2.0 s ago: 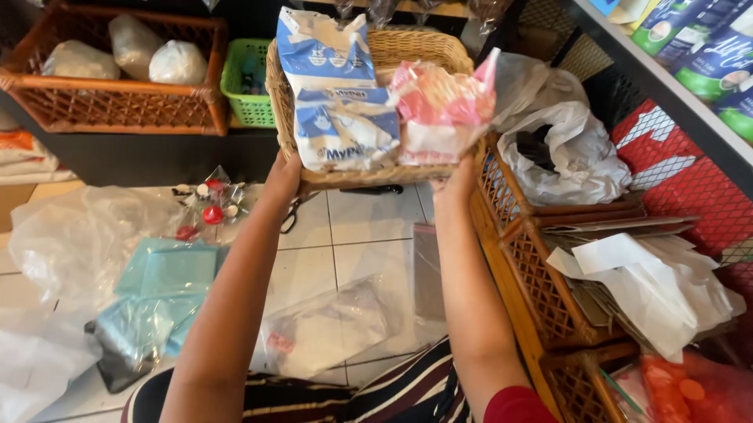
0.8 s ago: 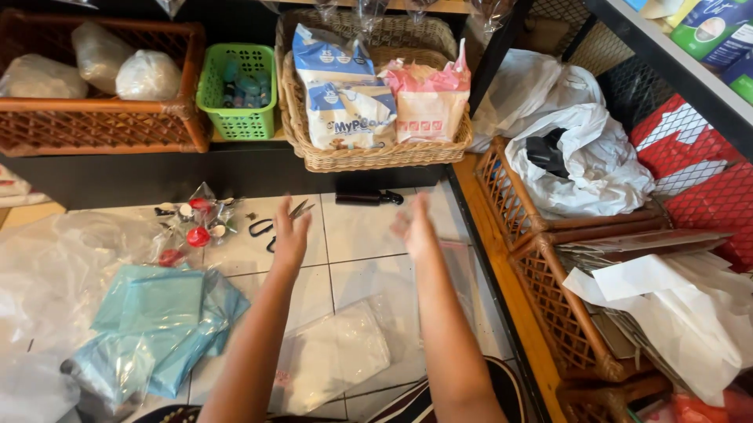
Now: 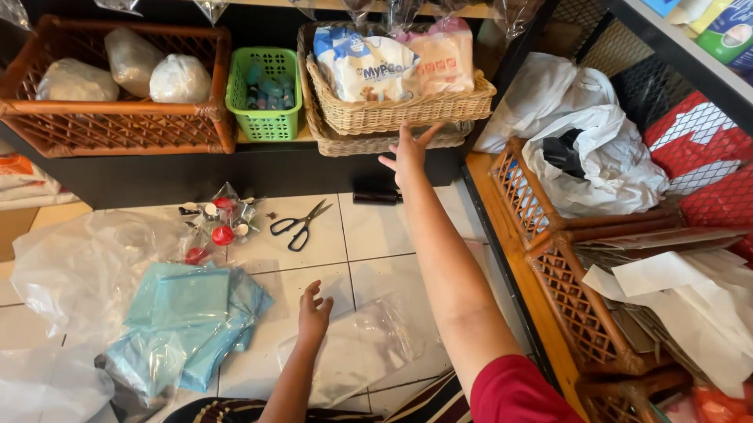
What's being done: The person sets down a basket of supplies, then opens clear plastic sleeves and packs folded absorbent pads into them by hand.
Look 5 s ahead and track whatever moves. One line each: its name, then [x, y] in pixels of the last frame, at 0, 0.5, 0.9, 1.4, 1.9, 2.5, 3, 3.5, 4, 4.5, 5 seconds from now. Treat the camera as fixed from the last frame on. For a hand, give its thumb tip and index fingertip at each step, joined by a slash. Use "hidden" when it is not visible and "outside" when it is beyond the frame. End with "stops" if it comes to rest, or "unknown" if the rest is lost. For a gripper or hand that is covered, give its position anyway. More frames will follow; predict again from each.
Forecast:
light wicker basket with pad packs: [398, 85] [392, 125] stops
pack of clear sleeves with red label: [351, 349] [351, 349] [347, 353] [327, 326] [339, 304] [314, 322] [330, 316] [334, 327] [535, 394] outside outside
pack of clear sleeves with pink strip: [485, 270] [485, 270] [485, 270] [485, 270] [453, 289] [363, 293] [324, 324] [335, 337] outside outside outside
left hand: [331, 300]/[318, 284] [340, 359]/[319, 307] [333, 350]/[320, 333] [314, 324]/[309, 315] [329, 313]/[325, 307] [305, 314]/[304, 312] [325, 322]/[308, 301] [322, 331]/[304, 307] [479, 382]/[461, 342] outside/[720, 399] outside
right hand: [405, 123]/[439, 126] [413, 166]/[433, 163] [404, 274]/[407, 267] [403, 286]/[417, 275] [475, 283]/[494, 287] [389, 272]/[388, 264] [354, 305]/[357, 292] [359, 307]/[365, 284] [534, 399]/[543, 366] outside outside

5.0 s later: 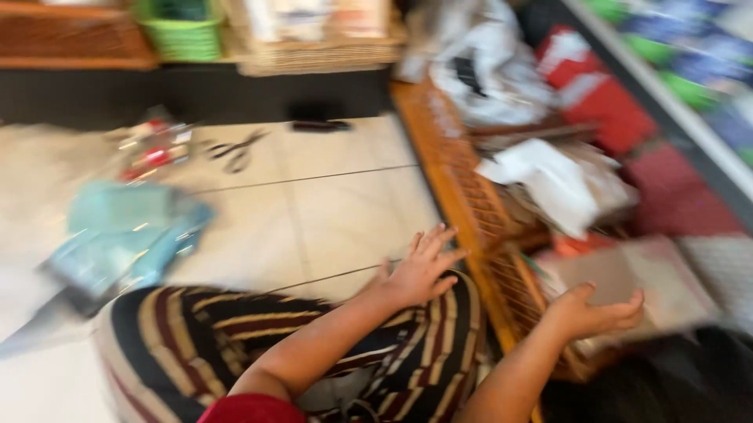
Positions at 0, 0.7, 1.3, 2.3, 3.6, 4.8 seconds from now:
folded blue pad in clear sleeve: [124, 209] [124, 209] [100, 275] [173, 246] [108, 293] [74, 321]
folded blue pad in clear sleeve: hidden hidden [63, 290] [79, 280] stops
pile of sleeved blue pads: [127, 241] [127, 241] [105, 307] [47, 294] stops
left hand: [454, 280]/[466, 248] [101, 282]/[52, 296] [168, 303]/[164, 291] [224, 272]/[208, 250] [191, 268]/[171, 257] [128, 282]/[131, 287]
right hand: [577, 274]/[618, 279] [119, 285]/[125, 299] [194, 260]/[203, 259] [226, 226]/[234, 219] [168, 260]/[158, 253] [304, 161]/[304, 167]

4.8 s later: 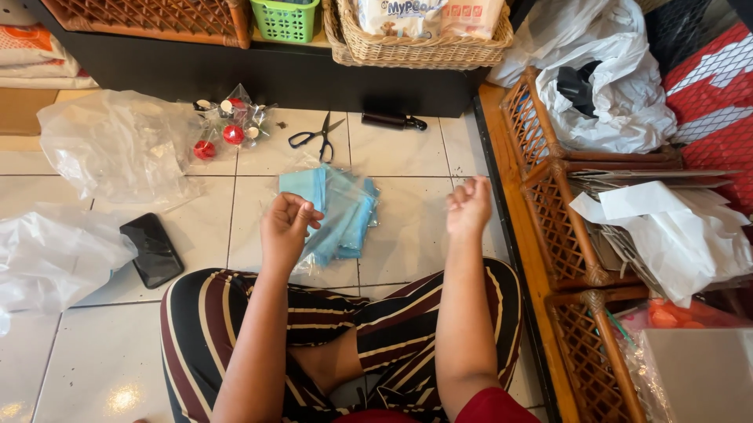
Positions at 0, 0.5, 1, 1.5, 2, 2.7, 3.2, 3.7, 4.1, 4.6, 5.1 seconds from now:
folded blue pad in clear sleeve: [332, 223] [321, 233] [324, 238] [329, 235] [339, 221] [342, 212] [328, 190] [333, 185] [392, 150] [403, 199] [403, 199]
folded blue pad in clear sleeve: [302, 188] [302, 188] [302, 188] [302, 188] [302, 188] [302, 188] [302, 188] [302, 188] [302, 188] [302, 188] [311, 213]
left hand: [310, 204]/[309, 209] [295, 204]/[299, 200] [311, 215]/[316, 208] [310, 219]/[317, 214] [311, 232]/[322, 233] [329, 235]/[318, 233] [312, 224]/[305, 212] [319, 218]/[321, 216] [310, 215]/[305, 207] [328, 224]/[312, 209] [337, 228]/[337, 212]
right hand: [478, 176]/[473, 181] [349, 219]/[347, 213] [353, 210]/[349, 208] [354, 212]/[351, 211] [368, 207]/[368, 209] [382, 210]/[385, 211] [348, 213]/[363, 180] [357, 208]/[357, 201] [396, 187]/[401, 178] [364, 214]/[366, 208] [342, 222]/[339, 214]

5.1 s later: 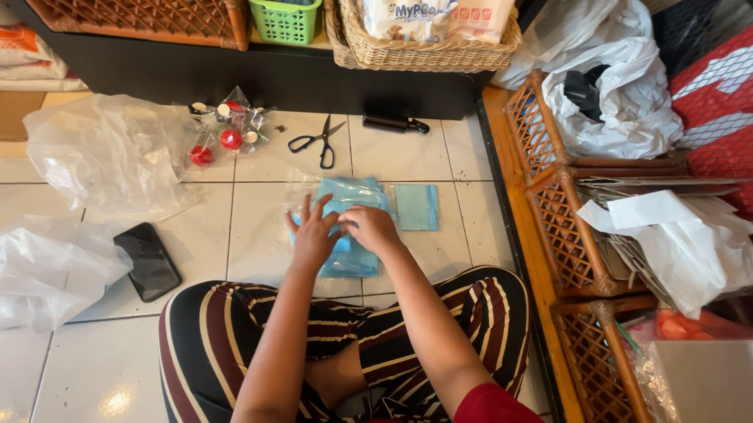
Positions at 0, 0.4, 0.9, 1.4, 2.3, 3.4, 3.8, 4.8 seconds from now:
folded blue pad in clear sleeve: [315, 226] [341, 243] [347, 252] [344, 250] [337, 236] [338, 245] [307, 204] [335, 208]
left hand: [339, 234]/[339, 217] [327, 218]/[318, 216] [317, 215]/[318, 209] [348, 231]/[342, 208] [354, 240]/[352, 219] [307, 227]/[305, 210] [327, 228]/[320, 199] [313, 228]/[312, 223]
right hand: [345, 228]/[341, 219] [397, 189]/[380, 182] [370, 213]/[370, 216] [346, 214]/[345, 202] [407, 186]/[404, 186] [347, 217]/[347, 206] [322, 236]/[328, 210] [365, 218]/[360, 215]

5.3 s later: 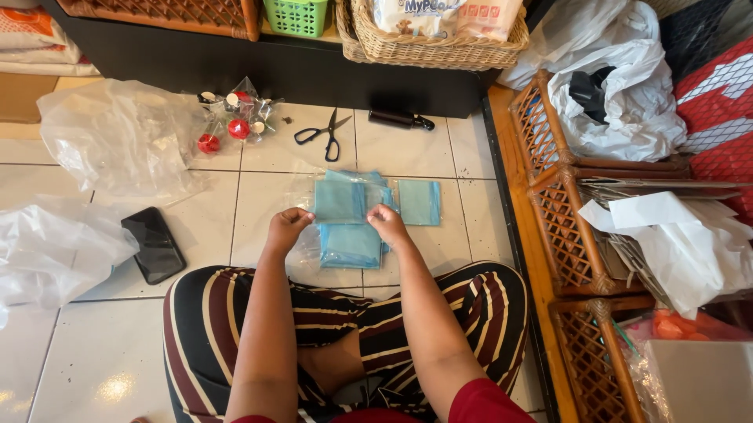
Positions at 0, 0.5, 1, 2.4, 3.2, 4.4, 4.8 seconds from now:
folded blue pad in clear sleeve: [340, 201] [344, 204] [354, 202] [419, 182] stops
larger folded blue pad in clear sleeve: [349, 244] [349, 244] [349, 244] [349, 244] [345, 206] [364, 245] [353, 247]
left hand: [314, 218]/[312, 220] [316, 217]/[312, 223] [345, 219]/[351, 198] [350, 224]/[320, 209] [331, 204]/[323, 196] [365, 215]/[364, 207] [361, 227]/[366, 211]
right hand: [369, 217]/[370, 217] [371, 214]/[370, 220] [373, 221]/[376, 225] [419, 205]/[436, 202] [377, 200]/[375, 199] [371, 209]/[371, 203] [373, 209]/[371, 203]

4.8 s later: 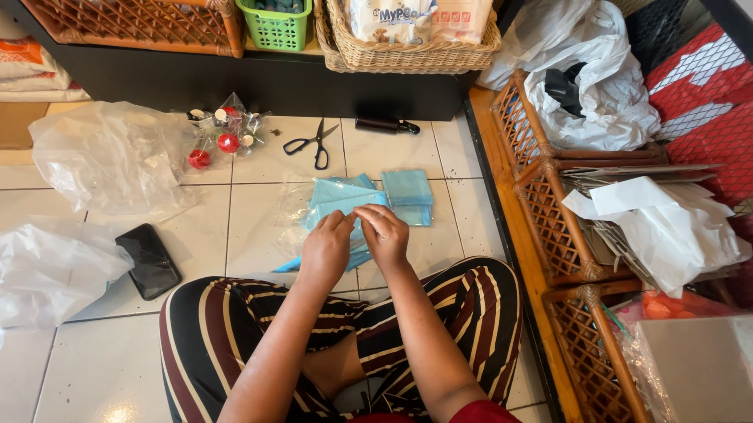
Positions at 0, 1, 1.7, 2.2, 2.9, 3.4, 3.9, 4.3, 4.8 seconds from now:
larger folded blue pad in clear sleeve: [335, 243] [337, 243] [335, 232] [314, 210] [345, 170] [337, 191] [341, 200] [342, 201] [358, 183]
left hand: [349, 230]/[353, 214] [354, 238]/[365, 225] [315, 213]/[321, 212] [336, 213]/[327, 208] [323, 205]/[321, 201] [318, 223]/[315, 226] [319, 218]/[314, 228] [320, 221]/[312, 225] [325, 211]/[325, 209]
right hand: [360, 212]/[357, 206] [377, 207]/[379, 205] [471, 187]/[465, 199] [334, 223]/[332, 214] [376, 192]/[380, 189] [363, 211]/[367, 212] [368, 217]/[371, 225] [368, 219]/[377, 213] [382, 200]/[390, 203]

